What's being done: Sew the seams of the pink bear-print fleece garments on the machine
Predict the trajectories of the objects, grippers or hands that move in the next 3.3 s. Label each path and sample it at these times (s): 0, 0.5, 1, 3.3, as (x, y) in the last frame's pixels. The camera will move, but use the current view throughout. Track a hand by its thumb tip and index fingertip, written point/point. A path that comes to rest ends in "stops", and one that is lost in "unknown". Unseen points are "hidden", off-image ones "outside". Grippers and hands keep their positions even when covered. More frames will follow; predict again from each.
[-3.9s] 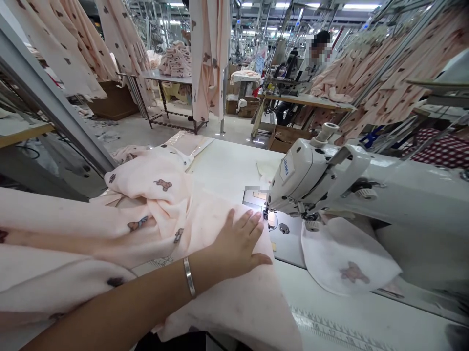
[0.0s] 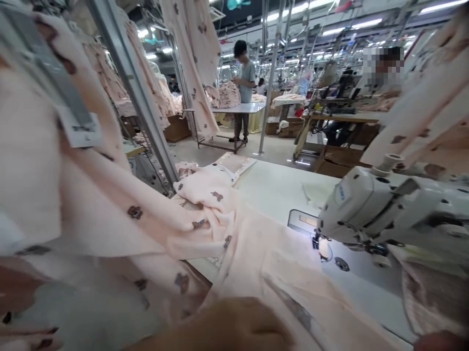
pink bear-print fleece garment: (205, 244) (207, 240) (207, 244) (226, 244)
small pink fleece pocket piece: (315, 322) outside outside outside
left hand: outside (368, 349)/(360, 332) outside unknown

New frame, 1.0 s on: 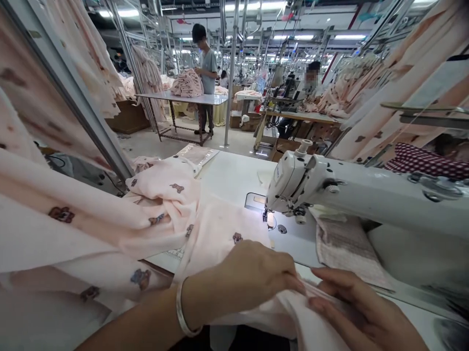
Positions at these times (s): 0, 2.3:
pink bear-print fleece garment: (165, 234) (186, 231)
small pink fleece pocket piece: (300, 317) (359, 345)
left hand: (304, 289)/(292, 285) outside/(379, 345)

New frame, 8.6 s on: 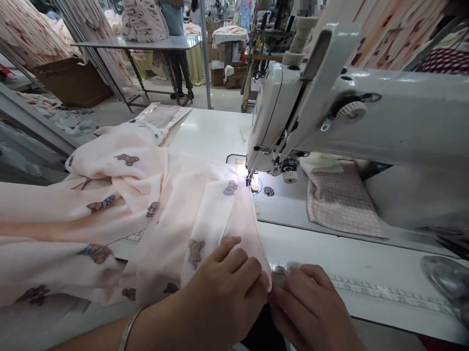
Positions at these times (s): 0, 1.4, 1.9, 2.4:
pink bear-print fleece garment: (143, 214) (138, 212) (138, 204) (138, 195)
small pink fleece pocket piece: (224, 234) (226, 248) (222, 244) (221, 218)
left hand: (261, 283)/(266, 280) (241, 226)/(244, 212) (253, 221)/(254, 194) (243, 187)/(241, 182)
right hand: (277, 291)/(272, 299) (280, 287)/(261, 274) unknown

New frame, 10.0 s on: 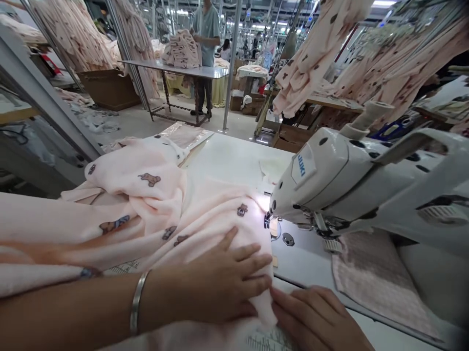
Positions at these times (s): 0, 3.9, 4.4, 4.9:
pink bear-print fleece garment: (154, 229) (131, 231) (126, 228) (112, 225)
left hand: (260, 314)/(271, 282) (243, 249)/(247, 236) (224, 250)/(233, 268) (219, 270)/(222, 283)

